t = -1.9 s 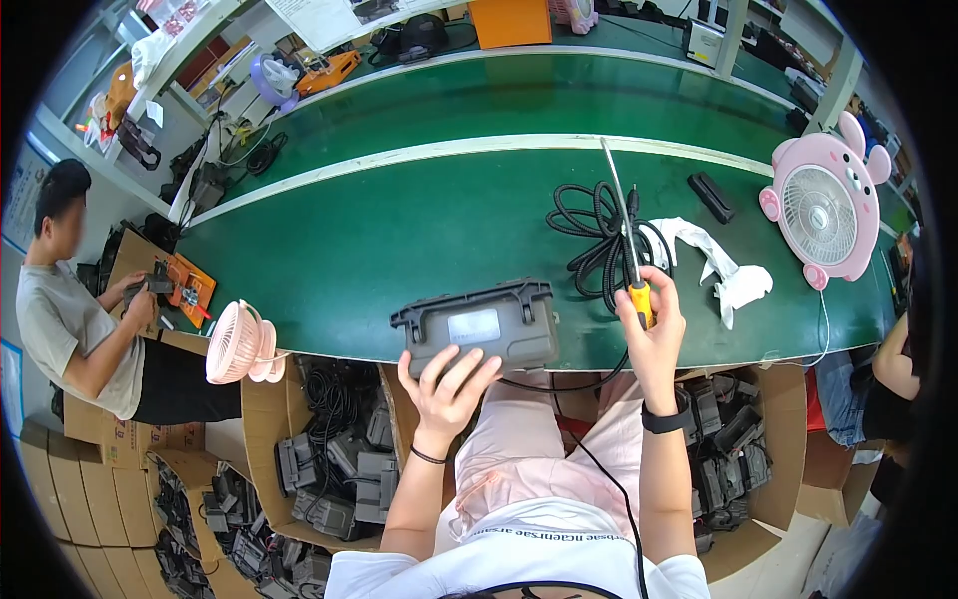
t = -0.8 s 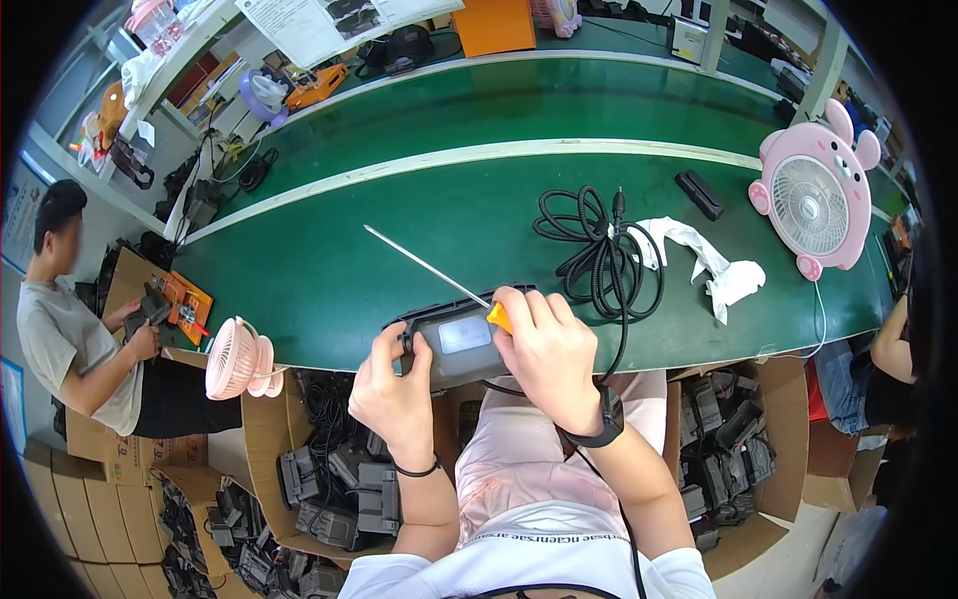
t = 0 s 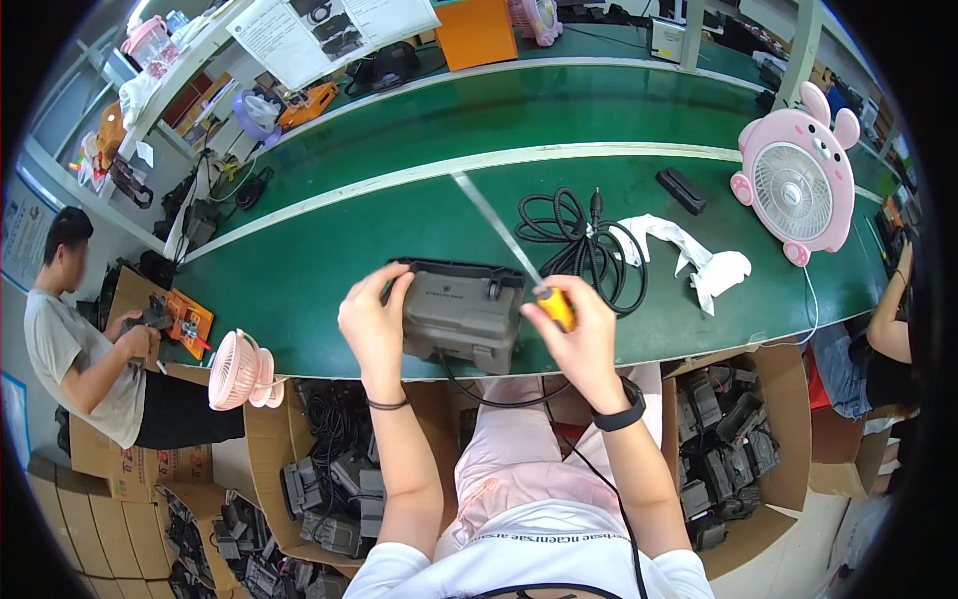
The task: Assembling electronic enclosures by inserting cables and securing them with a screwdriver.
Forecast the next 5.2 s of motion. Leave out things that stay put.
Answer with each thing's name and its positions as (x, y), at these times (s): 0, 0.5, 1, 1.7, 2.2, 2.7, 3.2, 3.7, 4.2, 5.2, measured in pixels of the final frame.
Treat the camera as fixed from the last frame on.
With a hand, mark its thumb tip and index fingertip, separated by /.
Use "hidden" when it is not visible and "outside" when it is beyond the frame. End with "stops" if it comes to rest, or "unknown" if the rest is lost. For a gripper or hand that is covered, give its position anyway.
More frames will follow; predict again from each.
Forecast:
gray plastic enclosure with black handle: (457, 313) (449, 319) (448, 329) (428, 327) (403, 250) stops
yellow-handled screwdriver: (528, 268) (585, 272) (601, 256) (580, 209) (574, 281) (609, 306) (659, 311) (647, 325) (631, 305) (656, 277)
coiled black cable: (582, 249) (582, 249) (582, 249) (549, 251) (537, 302) (537, 308) (559, 333) (551, 339) (532, 329) (552, 282)
left hand: (405, 274)/(398, 270) (496, 296)/(472, 298) (472, 329)/(472, 309) (498, 347)/(455, 314) (451, 285)/(441, 262) (546, 330)/(545, 306) (611, 369)/(599, 335) (594, 382)/(590, 367) (555, 383)/(567, 372) (597, 332)/(593, 315)
right hand: (530, 307)/(546, 286) (578, 303)/(589, 288) (590, 286)/(600, 272) (559, 257)/(585, 219) (549, 328)/(570, 298) (564, 346)/(588, 322) (619, 337)/(640, 326) (607, 352)/(632, 342) (588, 339)/(611, 326) (614, 320)/(639, 304)

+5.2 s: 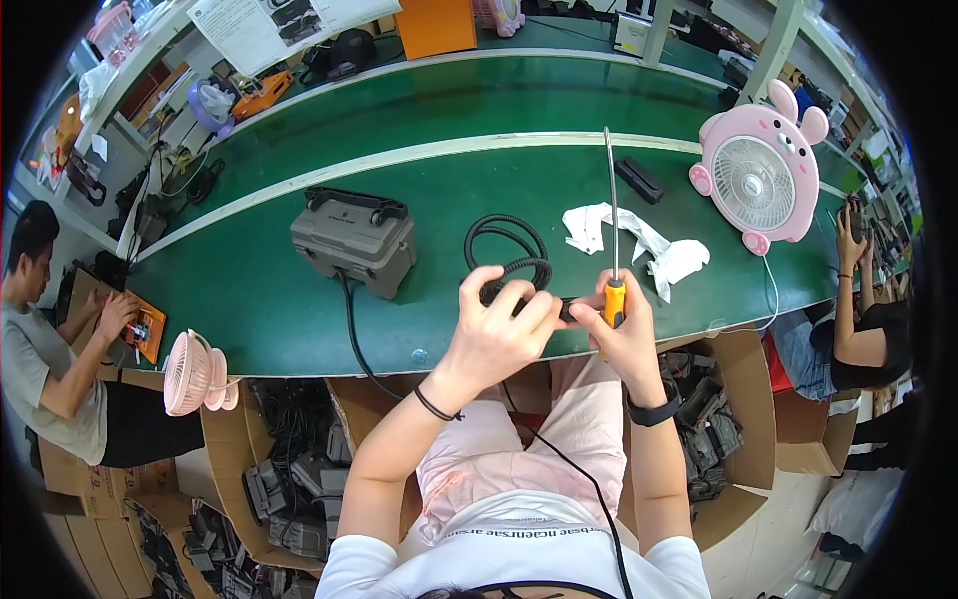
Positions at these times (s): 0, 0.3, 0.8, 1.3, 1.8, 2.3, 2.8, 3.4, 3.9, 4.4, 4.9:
yellow-handled screwdriver: (615, 264) (618, 264) (619, 271) (612, 280) (537, 298) (548, 296) (538, 315) (522, 365) (533, 350) (546, 362) (527, 378)
coiled black cable: (507, 270) (506, 266) (505, 270) (533, 253) (518, 243) (523, 263) (526, 265) (539, 292) (529, 306) stops
left hand: (555, 320)/(550, 302) (551, 317)/(546, 297) (544, 320)/(539, 306) (554, 298)/(552, 275) (540, 295)/(542, 280) (535, 322)/(539, 313) (534, 324)/(547, 309) (535, 353)/(546, 340) (524, 358)/(522, 350) (540, 359)/(540, 343) (540, 359)/(548, 350)
right hand: (572, 307)/(597, 291) (567, 317)/(597, 290) (562, 320)/(596, 300) (565, 300)/(593, 280) (569, 307)/(567, 290) (550, 327)/(566, 311) (554, 337)/(572, 316) (549, 372)/(568, 366) (549, 374)/(559, 364) (549, 375)/(557, 362) (540, 380)/(546, 373)

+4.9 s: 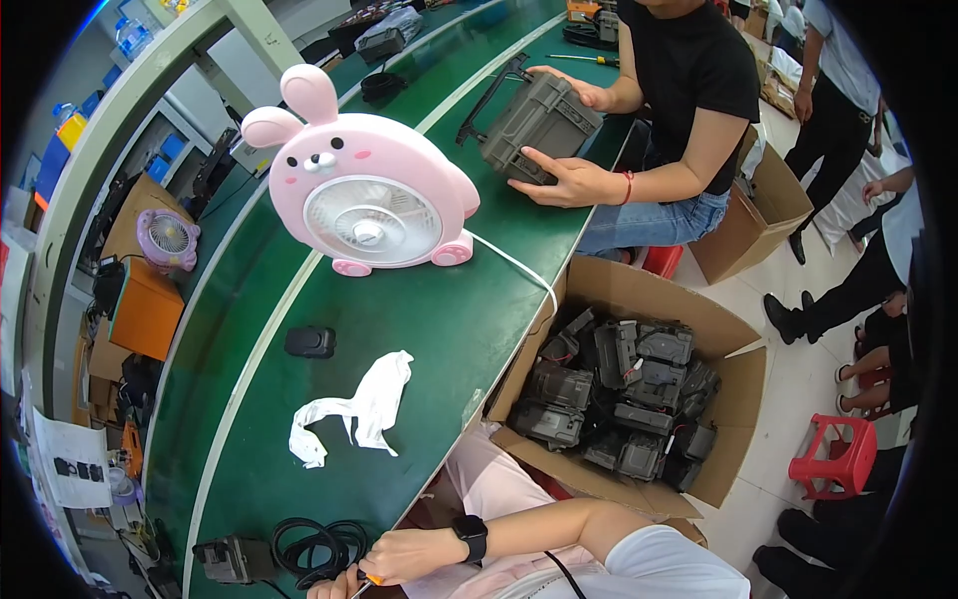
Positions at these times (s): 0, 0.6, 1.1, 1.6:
right hand: (378, 576)/(382, 565) (377, 579)/(392, 562) (366, 589)/(377, 574) (367, 595)/(384, 581)

